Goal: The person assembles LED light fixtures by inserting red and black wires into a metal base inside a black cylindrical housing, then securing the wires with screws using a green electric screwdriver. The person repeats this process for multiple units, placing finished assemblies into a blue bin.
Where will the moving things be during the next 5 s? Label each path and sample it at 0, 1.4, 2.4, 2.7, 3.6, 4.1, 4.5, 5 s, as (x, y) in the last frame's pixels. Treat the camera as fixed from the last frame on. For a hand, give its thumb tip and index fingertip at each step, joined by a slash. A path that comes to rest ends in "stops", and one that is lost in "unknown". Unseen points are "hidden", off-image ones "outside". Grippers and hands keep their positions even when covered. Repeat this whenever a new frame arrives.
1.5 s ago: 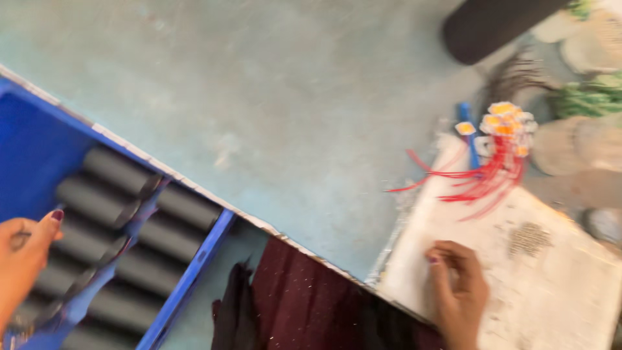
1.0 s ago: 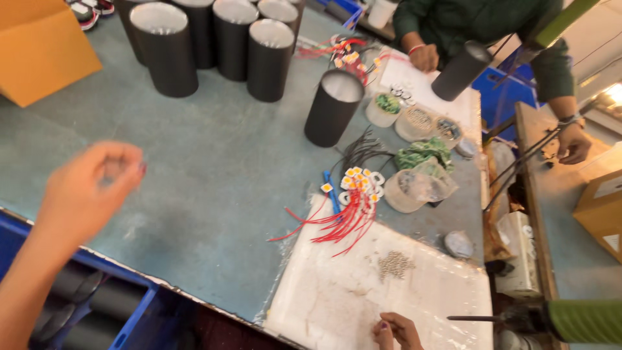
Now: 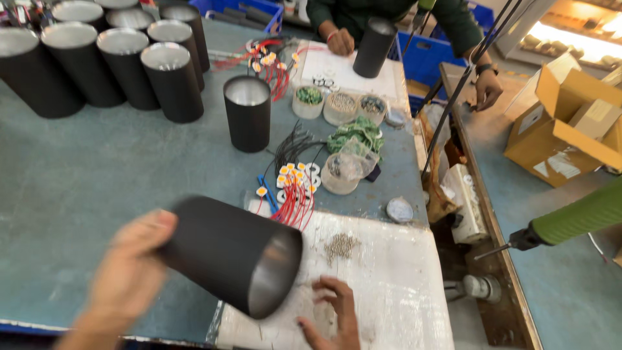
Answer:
black cylindrical housing: (231, 256) (320, 306) stops
LED chip with red and black wires: (261, 192) (261, 192) (334, 294) (386, 314) (324, 303) (328, 288) (321, 276) (333, 299)
left hand: (163, 220)/(176, 220) (265, 231)/(254, 212) (287, 317)/(284, 300) (250, 291)/(249, 278) (294, 302)/(296, 293) (310, 298)/(308, 295) (312, 306)/(298, 300) (286, 315)/(282, 277)
right hand: (307, 318)/(319, 288) (395, 311)/(381, 280) (383, 277)/(387, 261) (468, 319)/(469, 309) (357, 304)/(349, 291) (360, 307)/(350, 291) (350, 310)/(343, 298) (344, 306)/(347, 306)

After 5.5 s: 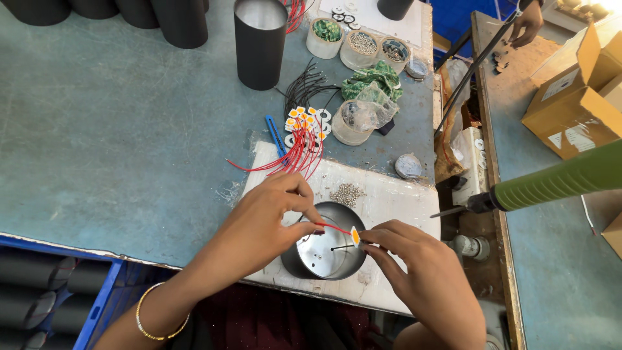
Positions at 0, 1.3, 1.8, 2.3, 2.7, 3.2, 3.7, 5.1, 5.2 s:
LED chip with red and black wires: (355, 236) (345, 227) (337, 229) (326, 228) (321, 232) (323, 231) (327, 232) (321, 229) (321, 229)
left hand: (320, 233)/(314, 224) (307, 222)/(313, 214) (307, 229)/(315, 224) (303, 244)/(310, 224) (309, 234)/(314, 221) (310, 233)/(317, 224) (312, 236)/(318, 227) (301, 237)/(310, 227) (300, 236)/(311, 228)
right hand: (366, 252)/(360, 235) (354, 240)/(354, 230) (349, 241)/(349, 233) (343, 242)/(342, 237) (345, 248)/(346, 240) (345, 251)/(344, 241) (350, 247)/(349, 236) (414, 177)/(415, 172) (417, 178)/(417, 174)

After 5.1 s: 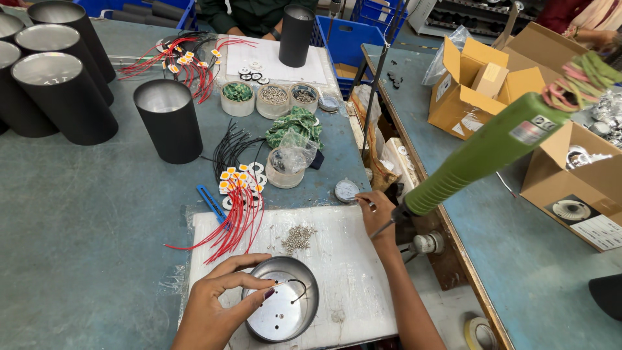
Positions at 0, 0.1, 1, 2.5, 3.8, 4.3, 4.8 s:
LED chip with red and black wires: (283, 282) (283, 282) (283, 284) (231, 288) (291, 271) (291, 264) (289, 260)
small paste applicator strip: (358, 198) (358, 199) (354, 204) hidden (350, 226) (310, 262) (297, 268)
left hand: (264, 298)/(271, 284) (264, 298)/(272, 284) (265, 298)/(271, 289) (228, 293)/(239, 278) (276, 283)/(277, 276) (277, 273)/(275, 282) (273, 267)/(277, 278)
right hand: (358, 197)/(357, 193) (360, 197)/(360, 194) (359, 203)/(358, 199) (355, 201)/(357, 199) (362, 232)/(358, 233) (327, 275)/(328, 261) (319, 287)/(309, 280)

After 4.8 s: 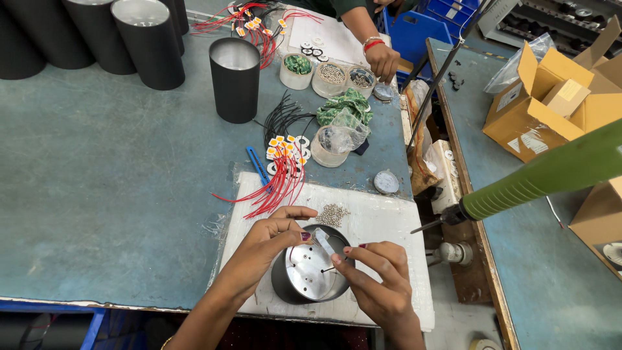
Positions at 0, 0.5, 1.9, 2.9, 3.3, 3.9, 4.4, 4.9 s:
LED chip with red and black wires: (319, 235) (318, 234) (312, 263) (321, 249) (320, 256) (316, 257) (309, 253) (296, 255)
small paste applicator strip: (326, 244) (327, 247) (361, 212) hidden hidden hidden hidden hidden
left hand: (302, 237)/(304, 249) (301, 234)/(306, 245) (297, 266)/(300, 260) (297, 256)/(303, 249) (301, 259)/(301, 255) (283, 260)/(289, 256) (284, 254)/(291, 247) (275, 255)/(284, 247)
right hand: (342, 268)/(336, 258) (357, 268)/(343, 259) (367, 222)/(364, 215) (335, 260)/(335, 252) (334, 266)/(335, 258) (330, 267)/(332, 260) (318, 261)/(318, 255) (308, 266)/(308, 261)

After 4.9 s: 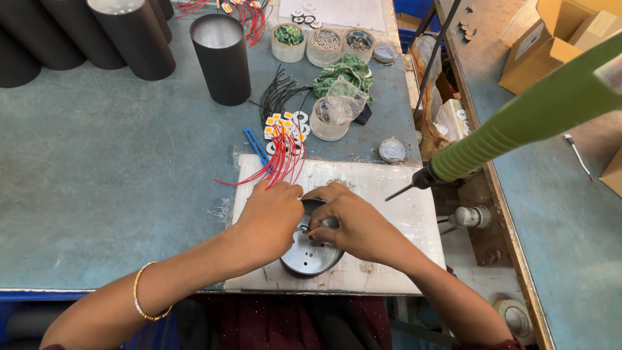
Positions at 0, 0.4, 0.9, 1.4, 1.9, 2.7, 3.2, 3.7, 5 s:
LED chip with red and black wires: (302, 229) (310, 231) (315, 233) (311, 232) (311, 233) (316, 239) (320, 242) (317, 243) (314, 242)
left hand: (283, 231)/(292, 222) (288, 240)/(300, 228) (302, 238)/(311, 233) (304, 243)/(303, 224) (308, 242)/(306, 226) (307, 226)/(311, 217) (307, 238)/(313, 224) (303, 238)/(308, 223) (299, 236)/(305, 225)
right hand: (314, 239)/(314, 234) (330, 239)/(331, 236) (329, 241)/(327, 236) (354, 266)/(329, 243) (351, 269)/(327, 245) (338, 284)/(339, 255) (336, 283)/(340, 259) (339, 284)/(334, 257) (330, 292)/(327, 254)

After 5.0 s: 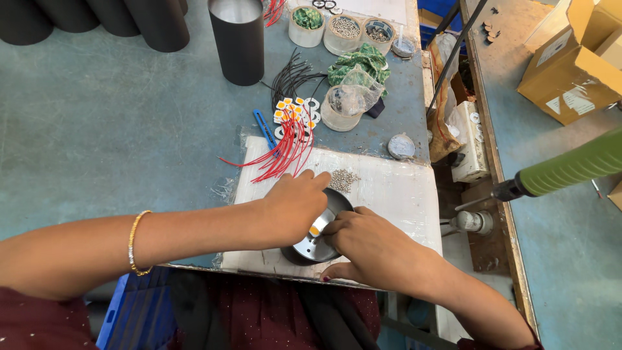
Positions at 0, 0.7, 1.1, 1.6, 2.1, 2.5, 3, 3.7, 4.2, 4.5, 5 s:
left hand: (300, 224)/(306, 213) (313, 228)/(319, 207) (309, 215)/(313, 206) (313, 229)/(315, 211) (313, 230)/(316, 214) (314, 225)/(316, 212) (322, 226)/(322, 215) (322, 226)/(324, 210) (322, 232)/(323, 213) (320, 232)/(322, 212) (322, 226)/(323, 214)
right hand: (326, 280)/(326, 243) (326, 283)/(343, 252) (324, 281)/(334, 246) (326, 283)/(339, 252) (324, 281)/(332, 247) (326, 282)/(332, 247) (327, 281)/(341, 251) (324, 278)/(342, 253) (323, 277)/(336, 253) (324, 277)/(339, 253) (329, 268)/(327, 240)

